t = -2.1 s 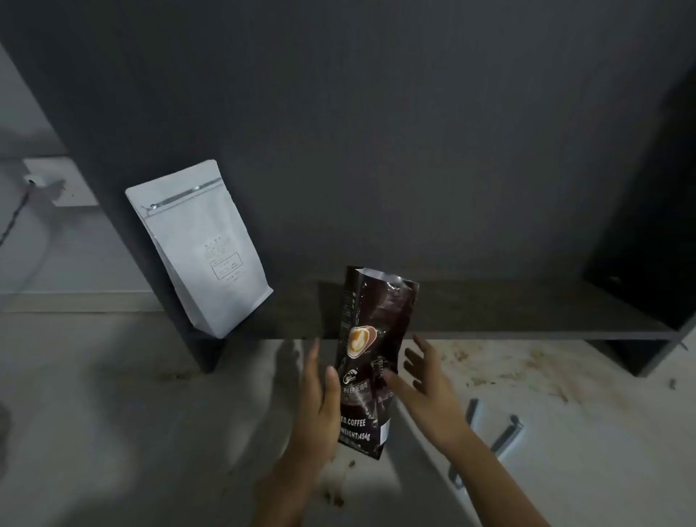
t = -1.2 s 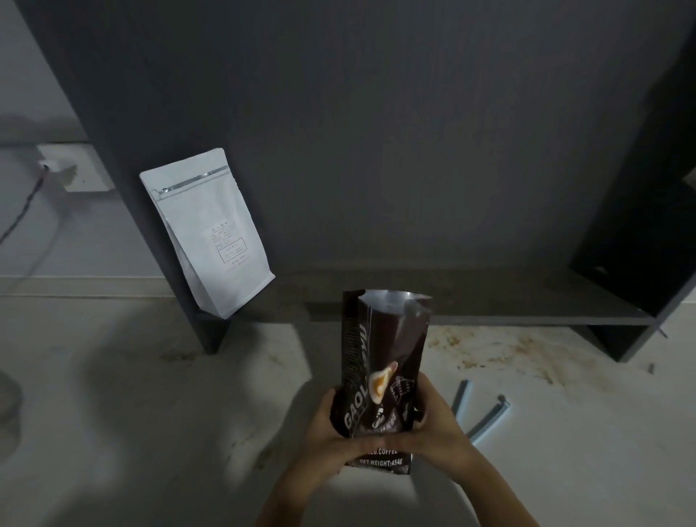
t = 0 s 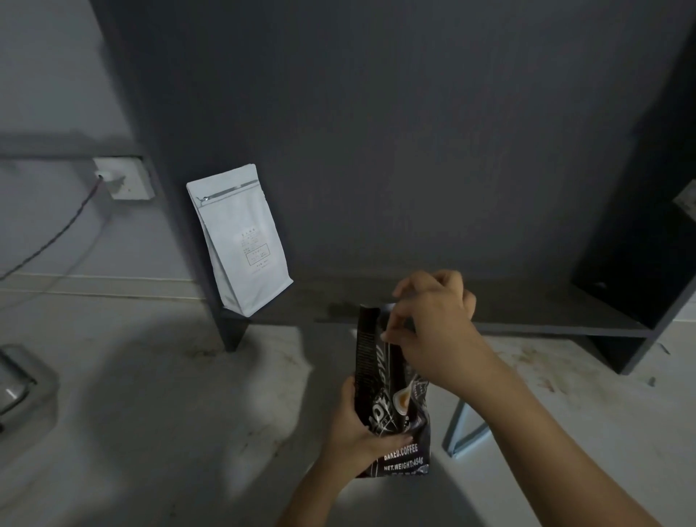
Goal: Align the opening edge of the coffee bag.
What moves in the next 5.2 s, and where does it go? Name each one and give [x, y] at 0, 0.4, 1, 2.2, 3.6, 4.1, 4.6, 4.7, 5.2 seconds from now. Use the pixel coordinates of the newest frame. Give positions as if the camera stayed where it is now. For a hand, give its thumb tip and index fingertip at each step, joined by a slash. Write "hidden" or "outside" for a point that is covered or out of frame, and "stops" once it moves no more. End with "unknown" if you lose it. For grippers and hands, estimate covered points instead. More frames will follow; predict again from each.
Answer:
dark brown coffee bag: [391, 391] [396, 391] [396, 389] [407, 387] [395, 400] [387, 406] [389, 404] [396, 402] [402, 404]
left hand: [417, 439]/[378, 377] [425, 440]/[384, 388] [409, 449]/[379, 388] [406, 467]/[383, 405] [396, 408]/[355, 343] [431, 333]/[422, 334] [457, 355]/[451, 350] [442, 362]/[437, 296] [384, 389]/[386, 380]
right hand: [379, 328]/[389, 330] [390, 334]/[393, 340] [430, 329]/[424, 325] [443, 333]/[444, 334] [396, 436]/[411, 402] [391, 439]/[408, 391] [396, 438]/[403, 397] [403, 428]/[410, 385] [411, 403]/[417, 375]

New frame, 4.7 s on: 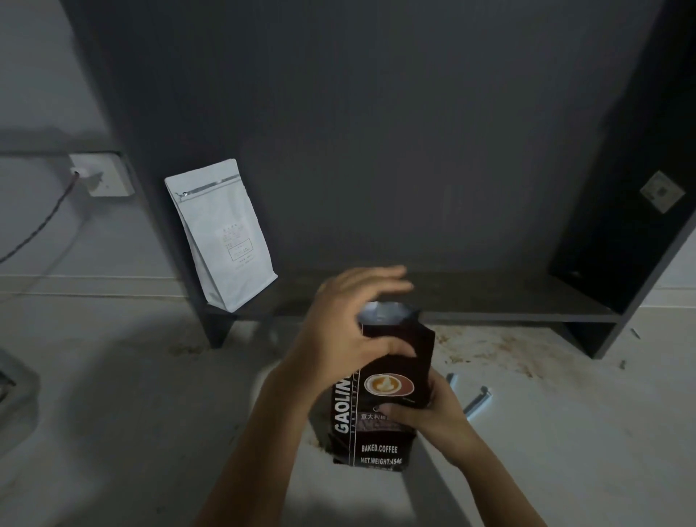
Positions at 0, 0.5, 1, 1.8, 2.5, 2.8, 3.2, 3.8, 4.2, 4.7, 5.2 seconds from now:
dark brown coffee bag: [377, 389] [382, 391] [379, 391] [376, 405] [369, 414] [368, 416] [366, 419] [363, 423] [362, 423] [363, 422] [365, 418]
left hand: [416, 347]/[412, 284] [365, 378]/[367, 368] [359, 372]/[364, 363] [363, 362]/[366, 357] [345, 348]/[358, 377] [358, 387]/[348, 345] [343, 368]/[349, 377] [320, 376]/[333, 376] [317, 377]/[331, 382] [334, 375]/[333, 383] [363, 394]/[354, 382]
right hand: [384, 414]/[391, 373] [391, 389]/[397, 363] [401, 398]/[415, 388] [399, 364]/[397, 358] [410, 358]/[399, 380] [388, 393]/[390, 347] [374, 379]/[370, 362] [363, 369]/[363, 372] [385, 375]/[388, 373] [391, 371]/[388, 375] [422, 390]/[422, 377]

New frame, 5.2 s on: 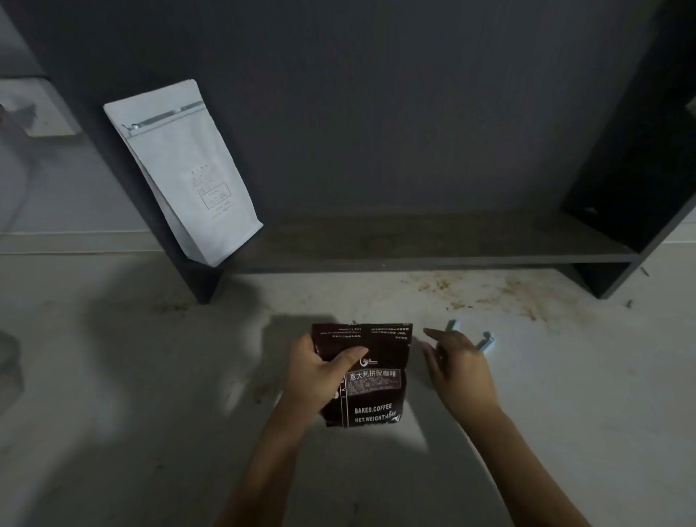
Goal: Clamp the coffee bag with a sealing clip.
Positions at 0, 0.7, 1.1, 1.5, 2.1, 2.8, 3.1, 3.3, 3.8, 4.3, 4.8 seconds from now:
dark brown coffee bag: [364, 375] [362, 373] [362, 375] [362, 377] [362, 376] [359, 375] [359, 379] [354, 384] [349, 387] [347, 391] [345, 393]
light blue sealing clip: [468, 346] [428, 337] [417, 281] [379, 314] [351, 340] [352, 330] [350, 335] [342, 337] [334, 340] [333, 340] [331, 345]
left hand: [362, 350]/[352, 340] [359, 347]/[352, 338] [361, 347]/[354, 338] [362, 349]/[352, 338] [360, 341]/[354, 332] [323, 336]/[330, 325] [320, 333]/[329, 329] [323, 337]/[320, 341] [317, 342]/[320, 339] [319, 336]/[327, 337] [320, 341]/[337, 332]
right hand: [425, 343]/[424, 329] [438, 368]/[435, 368] [438, 334]/[434, 321] [414, 345]/[410, 325] [385, 335]/[387, 317] [389, 332]/[390, 331] [387, 335]/[392, 334] [355, 332]/[357, 300] [333, 335]/[348, 338] stops

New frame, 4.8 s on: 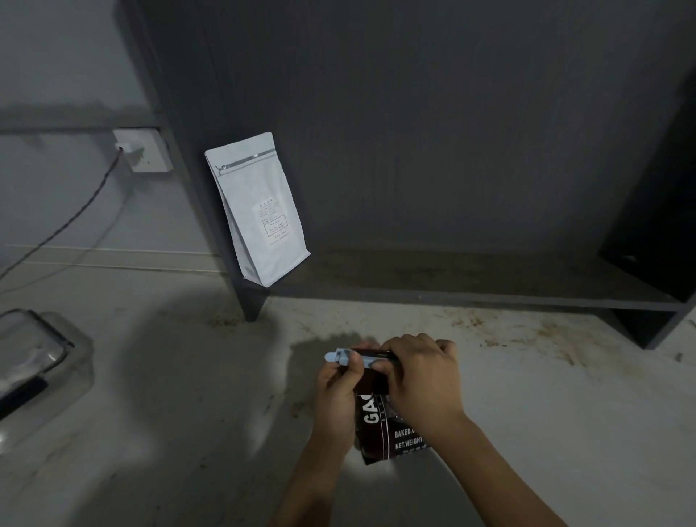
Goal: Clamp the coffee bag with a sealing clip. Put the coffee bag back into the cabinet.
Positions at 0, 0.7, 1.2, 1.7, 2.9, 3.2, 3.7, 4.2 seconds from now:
dark brown coffee bag: [385, 406] [387, 407] [386, 407] [394, 403] [359, 272] [350, 239] [312, 233] [296, 231]
light blue sealing clip: [374, 360] [375, 358] [376, 359] [382, 356] [346, 243] [342, 214] [293, 193] [272, 195]
left hand: [367, 352]/[378, 350] [364, 346]/[376, 346] [363, 350]/[376, 346] [362, 345]/[372, 341] [361, 294]/[344, 258] [350, 252]/[328, 225] [323, 262]/[286, 231] [320, 266]/[287, 242]
right hand: [376, 355]/[384, 360] [381, 353]/[388, 362] [379, 352]/[387, 361] [388, 355]/[392, 330] [379, 308]/[379, 254] [365, 263]/[366, 238] [317, 267]/[345, 227] [317, 276]/[322, 232]

